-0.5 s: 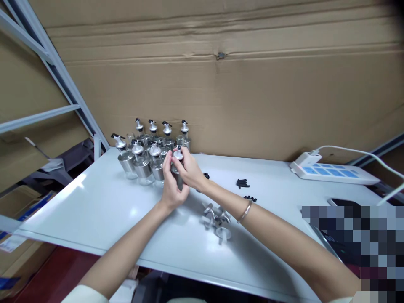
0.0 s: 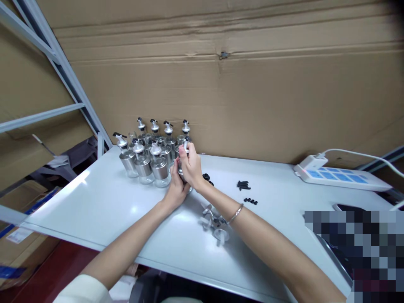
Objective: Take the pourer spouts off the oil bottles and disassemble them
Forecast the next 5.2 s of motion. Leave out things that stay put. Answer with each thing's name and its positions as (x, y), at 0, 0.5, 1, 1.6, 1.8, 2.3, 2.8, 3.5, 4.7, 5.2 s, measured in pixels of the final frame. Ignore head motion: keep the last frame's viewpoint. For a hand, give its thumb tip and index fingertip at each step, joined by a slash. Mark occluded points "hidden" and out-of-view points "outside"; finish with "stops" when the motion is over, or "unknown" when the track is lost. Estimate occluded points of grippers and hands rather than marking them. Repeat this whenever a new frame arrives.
silver pourer spout body: (186, 149) (210, 134) (222, 183) (224, 219) (226, 220) (226, 222) (229, 222) (230, 222) (231, 227) (231, 228)
black spout lever: (196, 140) (214, 130) (225, 172) (238, 209) (238, 208) (240, 209) (248, 198) (258, 184) (248, 188) (249, 189)
small black spout tip cap: hidden (220, 132) (232, 172) hidden hidden hidden hidden (246, 212) (249, 219) (248, 219)
black spout stopper: hidden (206, 141) (224, 193) (223, 219) (225, 219) (226, 220) (227, 221) (226, 222) (227, 226) (226, 227)
left hand: (190, 181)/(176, 160) (186, 174)/(175, 155) (231, 198)/(227, 173) (227, 224)/(239, 210) (243, 226)/(235, 217) (242, 221)/(233, 218) (240, 221)/(238, 214) (242, 225)/(238, 215) (243, 229)/(241, 220) (242, 230)/(241, 221)
right hand: (181, 146)/(180, 151) (214, 131)/(201, 138) (234, 184)/(223, 184) (226, 208)/(238, 214) (228, 204)/(236, 214) (231, 203)/(240, 215) (243, 195)/(242, 218) (259, 176)/(254, 185) (252, 191)/(244, 193) (249, 190)/(242, 190)

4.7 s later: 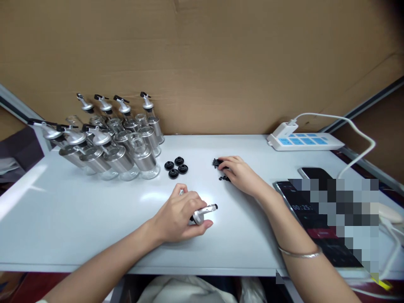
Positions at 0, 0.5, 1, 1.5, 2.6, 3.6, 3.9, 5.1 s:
silver pourer spout body: (201, 215) (201, 215) (202, 218) (200, 206) (195, 194) (195, 191) (193, 189) (196, 195)
small black spout tip cap: (217, 206) (216, 207) (217, 211) (214, 199) (206, 186) (205, 183) (205, 181) (205, 187)
black spout stopper: (193, 220) (192, 220) (194, 223) (192, 211) (189, 200) (187, 198) (186, 196) (189, 201)
left hand: (210, 219)/(208, 209) (209, 220)/(208, 210) (211, 221)/(208, 214) (209, 215)/(204, 203) (204, 205)/(199, 192) (204, 200)/(195, 191) (202, 197)/(194, 189) (206, 202)/(195, 192)
right hand: (226, 169)/(218, 172) (223, 168)/(217, 169) (228, 167)/(217, 169) (214, 185)/(212, 186) (206, 184)/(210, 196) (205, 181)/(211, 196) (205, 181)/(205, 192) (203, 181)/(207, 196)

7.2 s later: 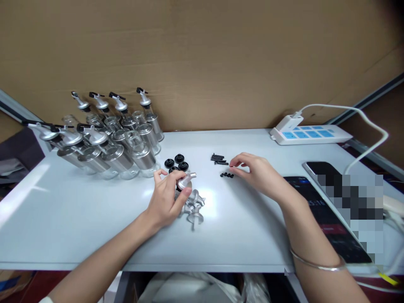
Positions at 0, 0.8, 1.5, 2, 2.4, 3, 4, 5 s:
silver pourer spout body: (186, 181) (188, 183) (188, 183) (189, 183) (193, 187) (206, 192) (199, 207) (197, 190)
small black spout tip cap: (231, 167) (227, 175) stops
black spout stopper: (179, 187) (181, 189) (181, 189) (182, 189) (185, 193) (198, 194) (192, 206) (190, 189)
left hand: (186, 187)/(187, 179) (189, 188)/(189, 181) (189, 188)/(189, 181) (190, 189)/(190, 182) (199, 194)/(193, 184) (200, 200)/(198, 191) (195, 211)/(186, 206) (189, 183)/(184, 193)
right hand: (231, 167)/(229, 169) (229, 177)/(227, 179) (227, 179)/(221, 175) (226, 178)/(221, 179) (215, 178)/(211, 174) (206, 192)/(206, 194) (198, 205)/(204, 223) (199, 193)/(201, 193)

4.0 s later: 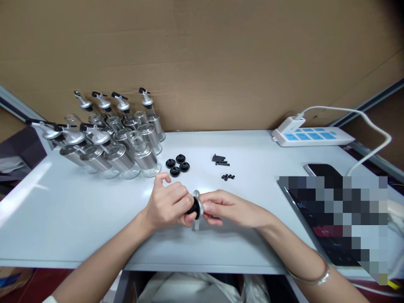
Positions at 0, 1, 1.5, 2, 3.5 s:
silver pourer spout body: (201, 208) (199, 191) (198, 191) (204, 187) (205, 189)
black spout stopper: (194, 207) (192, 190) (192, 191) (196, 186) (198, 189)
left hand: (196, 212)/(187, 207) (191, 184)/(185, 194) (192, 181)/(181, 196) (195, 189)/(196, 182) (196, 189)/(192, 197)
right hand: (200, 206)/(205, 224) (201, 194)/(202, 194) (205, 194)/(201, 191) (203, 187)/(212, 199) (208, 183)/(212, 199)

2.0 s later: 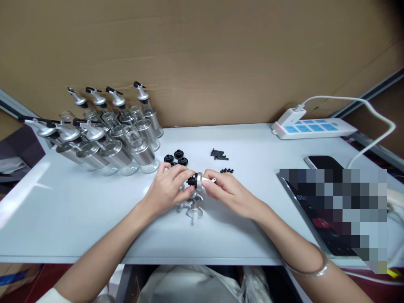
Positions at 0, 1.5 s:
left hand: (192, 183)/(193, 176) (194, 183)/(190, 191)

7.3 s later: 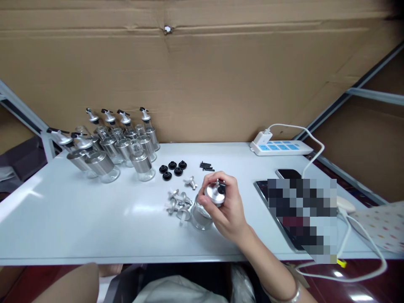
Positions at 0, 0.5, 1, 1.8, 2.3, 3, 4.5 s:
glass oil bottle with steel sleeve: (203, 214) (204, 214) (204, 213) (205, 210) (203, 210) (207, 208) (119, 165)
silver pourer spout with black lever: (217, 191) (217, 192) (215, 192) (211, 191) (216, 195) (231, 170) (196, 178)
right hand: (200, 194)/(208, 183) (202, 188)/(208, 183) (199, 192)/(208, 180) (193, 200)/(206, 191) (192, 194)/(211, 193) (213, 164)/(226, 170) (190, 175)/(193, 182)

